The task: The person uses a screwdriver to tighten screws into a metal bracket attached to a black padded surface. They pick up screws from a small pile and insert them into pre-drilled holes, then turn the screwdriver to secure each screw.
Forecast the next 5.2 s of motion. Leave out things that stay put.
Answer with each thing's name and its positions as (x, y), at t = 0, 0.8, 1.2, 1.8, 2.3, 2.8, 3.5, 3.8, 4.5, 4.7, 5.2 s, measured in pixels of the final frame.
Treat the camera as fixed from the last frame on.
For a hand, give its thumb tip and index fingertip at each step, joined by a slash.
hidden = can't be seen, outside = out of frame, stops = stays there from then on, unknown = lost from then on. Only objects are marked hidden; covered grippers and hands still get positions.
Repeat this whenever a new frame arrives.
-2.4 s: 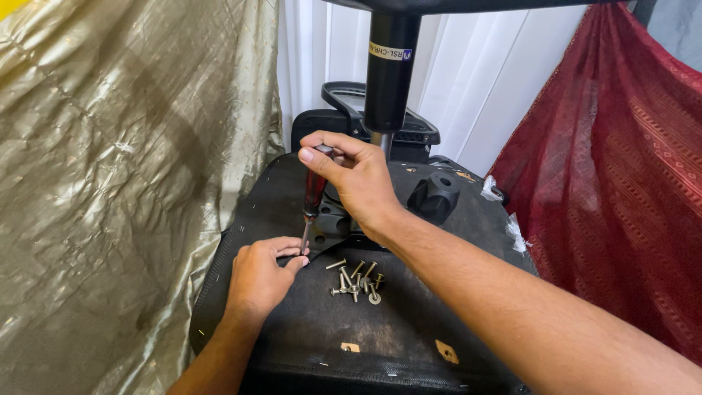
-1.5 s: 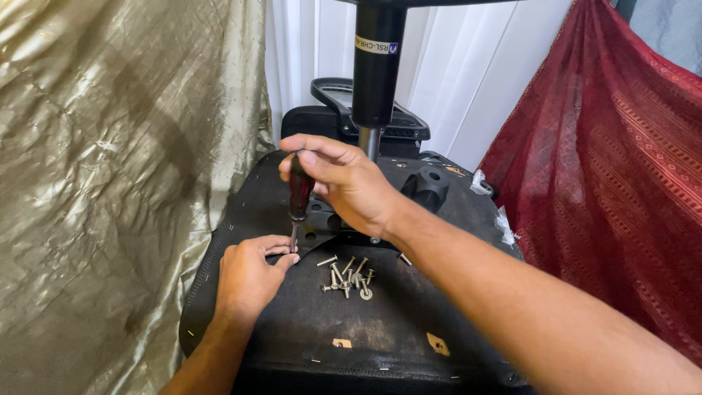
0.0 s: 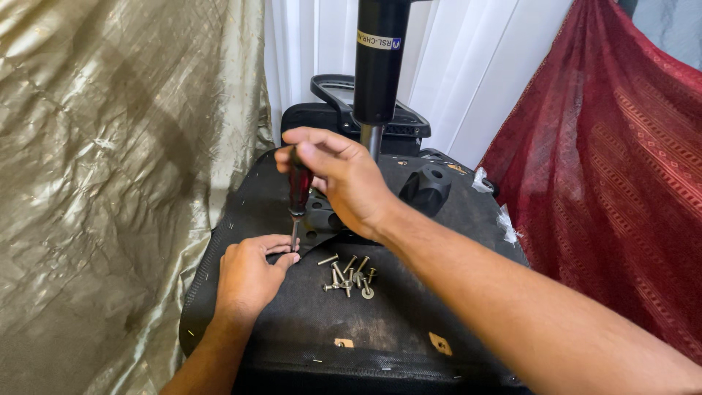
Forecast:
left hand: (295, 256)/(293, 241) (296, 256)/(292, 240) (297, 254)/(294, 240) (298, 256)/(294, 240) (297, 254)/(293, 240) (297, 255)/(293, 242) (286, 248)/(293, 236) (290, 244)/(294, 236) (286, 241)/(288, 230) (279, 233)/(281, 227) (293, 238)/(297, 226)
right hand: (305, 148)/(289, 139) (280, 154)/(281, 148) (302, 137)/(277, 138) (297, 152)/(274, 137) (290, 150)/(285, 143) (296, 142)/(275, 141) (301, 138)/(286, 151) (285, 155)/(279, 142) (295, 158)/(282, 130) (292, 160)/(279, 130) (290, 158)/(265, 136)

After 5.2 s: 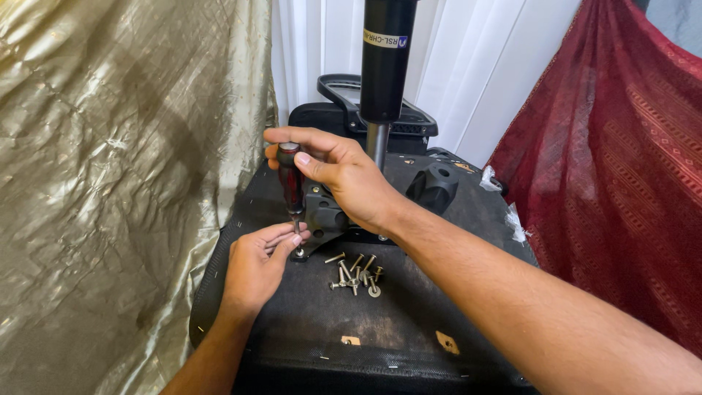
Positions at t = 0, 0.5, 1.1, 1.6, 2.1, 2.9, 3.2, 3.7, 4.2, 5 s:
right hand: (294, 157)/(269, 135) (281, 163)/(275, 137) (291, 155)/(272, 128) (293, 151)/(286, 131) (302, 150)/(279, 130) (288, 159)/(274, 128) (293, 153)/(275, 128) (279, 165)/(267, 143) (281, 164)/(268, 142) (294, 153)/(277, 130)

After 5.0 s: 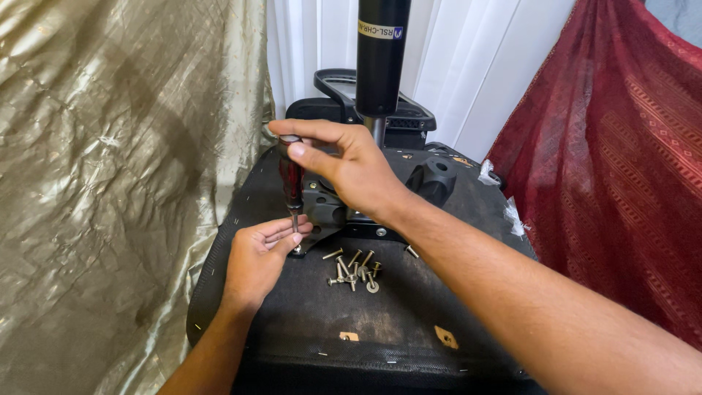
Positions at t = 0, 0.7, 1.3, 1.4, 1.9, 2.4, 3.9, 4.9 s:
right hand: (291, 150)/(273, 127) (290, 153)/(267, 120) (276, 160)/(270, 127) (275, 162)/(273, 135) (297, 139)/(272, 118) (288, 153)/(282, 129) (292, 142)/(275, 124) (290, 152)/(274, 128)

